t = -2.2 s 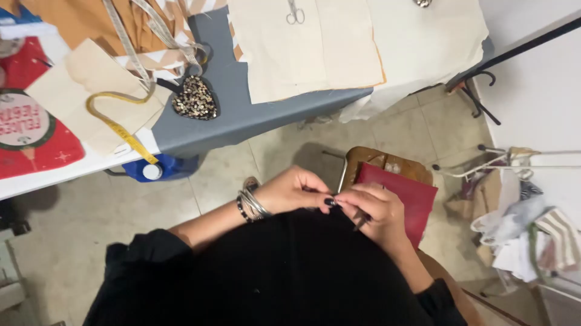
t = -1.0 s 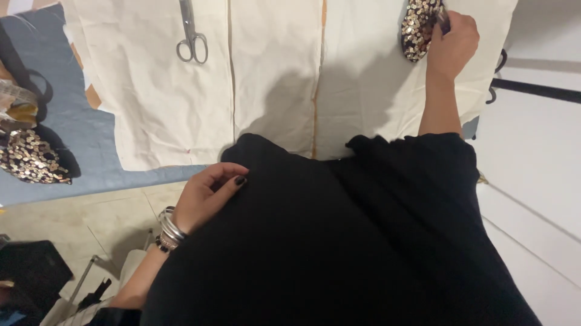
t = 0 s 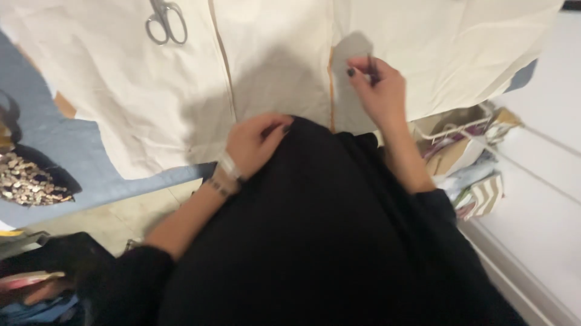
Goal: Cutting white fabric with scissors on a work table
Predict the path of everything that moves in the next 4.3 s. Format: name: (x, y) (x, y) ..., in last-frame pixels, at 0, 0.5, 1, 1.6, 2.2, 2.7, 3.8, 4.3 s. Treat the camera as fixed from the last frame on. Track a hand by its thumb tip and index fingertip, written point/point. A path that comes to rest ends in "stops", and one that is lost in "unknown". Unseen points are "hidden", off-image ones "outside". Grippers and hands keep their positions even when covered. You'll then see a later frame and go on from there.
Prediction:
cream fabric piece with orange patterned underside: (195, 68) (209, 51) stops
small dark thread snips: (372, 71) (353, 67) stops
left hand: (282, 128)/(290, 124) (316, 68)/(321, 64) (314, 69)/(320, 65) (319, 67)/(311, 67) (316, 63)/(318, 62) (320, 66)/(319, 60) (320, 58)/(318, 56) (318, 58)/(317, 63)
right hand: (353, 71)/(352, 63) (334, 65)/(334, 64) (332, 64)/(332, 62) (328, 62)/(331, 64) (333, 60)/(334, 64) (334, 58)/(332, 66) (323, 61)/(328, 61) (330, 62)/(327, 59)

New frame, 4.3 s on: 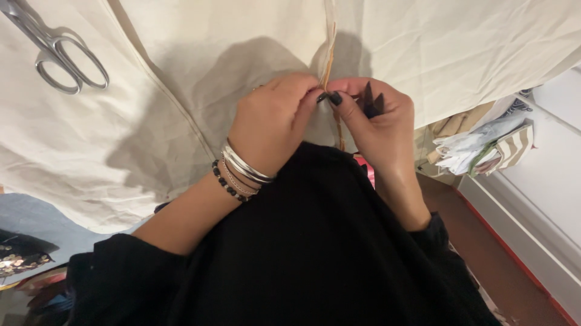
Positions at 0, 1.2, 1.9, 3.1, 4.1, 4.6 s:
small dark thread snips: (372, 102) (339, 116) (334, 108) (351, 85) (366, 79) (362, 82)
left hand: (316, 92)/(316, 95) (312, 89)/(313, 87) (310, 88)/(313, 86) (313, 89)/(312, 85) (310, 88)/(314, 71) (320, 90)/(315, 73)
right hand: (334, 94)/(330, 88) (345, 104)/(323, 121) (335, 96)/(332, 125) (329, 82)/(332, 80) (335, 74)/(338, 71) (328, 80)/(338, 75)

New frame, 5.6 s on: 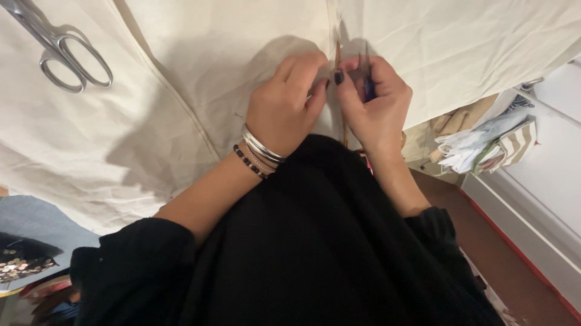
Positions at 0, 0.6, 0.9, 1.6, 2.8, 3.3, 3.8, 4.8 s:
cream fabric piece with orange patterned underside: (163, 86) (163, 84) (169, 69) (165, 65) (160, 69) (157, 80) (157, 102) (159, 108)
small dark thread snips: (367, 80) (382, 93) (373, 97) (372, 86) (373, 83) (358, 68) (355, 74) (349, 74)
left hand: (318, 81)/(322, 61) (338, 79)/(348, 57) (337, 67)/(329, 70) (325, 70)/(332, 69) (331, 30)/(341, 19) (313, 130)/(310, 83) (304, 114)/(304, 81) (306, 110)/(300, 82)
right hand: (343, 72)/(343, 72) (353, 84)/(363, 77) (341, 92)/(351, 77) (349, 89)/(349, 84) (353, 78)/(348, 75) (338, 60)/(340, 62) (324, 71)/(329, 72) (319, 71)/(325, 71)

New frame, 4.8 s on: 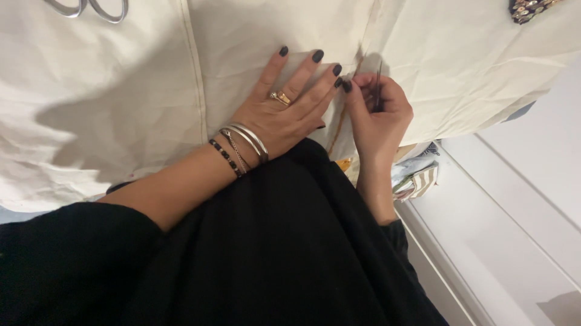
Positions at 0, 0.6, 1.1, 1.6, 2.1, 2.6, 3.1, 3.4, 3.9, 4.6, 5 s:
small dark thread snips: (378, 91) (369, 84) (380, 89) (377, 90) (368, 80) (406, 102) (403, 114) (396, 114) (384, 93) (370, 77) (382, 89)
left hand: (327, 113)/(335, 85) (326, 112)/(337, 84) (330, 112)/(342, 81) (331, 108)/(340, 83) (328, 109)/(335, 84) (331, 106)/(346, 79) (336, 112)/(344, 82) (327, 125)/(355, 76) (336, 116)/(344, 80) (331, 124)/(342, 78) (335, 112)/(345, 76)
right hand: (350, 80)/(356, 82) (356, 81)/(364, 77) (354, 81)/(360, 79) (351, 82)/(355, 88) (359, 83)/(362, 80) (386, 90)/(387, 94) (388, 102)/(387, 100) (380, 101)/(380, 97) (359, 81)/(367, 80) (361, 79)/(366, 77) (360, 86)/(365, 82)

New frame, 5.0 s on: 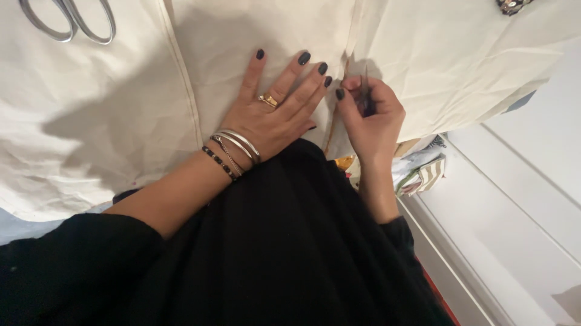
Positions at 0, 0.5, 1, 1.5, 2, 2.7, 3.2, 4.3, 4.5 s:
cream fabric piece with orange patterned underside: (168, 77) (164, 66) (128, 16) (121, 21) (121, 21) (122, 65) (128, 64) (117, 51) (121, 53)
small dark thread snips: (365, 92) (355, 83) (372, 102) outside hidden hidden hidden hidden hidden
left hand: (321, 117)/(326, 83) (318, 119)/(324, 84) (320, 121)/(335, 86) (332, 190)/(349, 168) (265, 225)/(276, 208) outside outside outside outside
right hand: (344, 90)/(348, 86) (342, 87)/(347, 85) (342, 92)/(362, 84) (383, 1)/outside unknown

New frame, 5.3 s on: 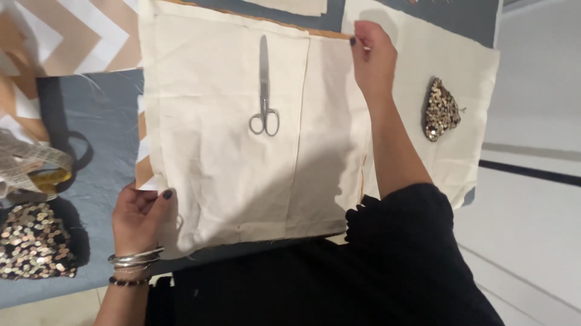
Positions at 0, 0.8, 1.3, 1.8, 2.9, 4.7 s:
cream fabric piece with orange patterned underside: (257, 131) (263, 143) (242, 163) (227, 150) (242, 135) (271, 143)
silver scissors: (264, 95) (264, 95) (264, 95) (264, 95) (267, 201) (379, 170)
left hand: (165, 194)/(148, 187) (177, 250)/(170, 238) (132, 68)/(125, 71) unknown
right hand: (357, 38)/(356, 24) (361, 70)/(367, 60) (307, 260)/(314, 252) (126, 299)/(124, 277) (285, 237)/(276, 192) (359, 174)/(360, 164)

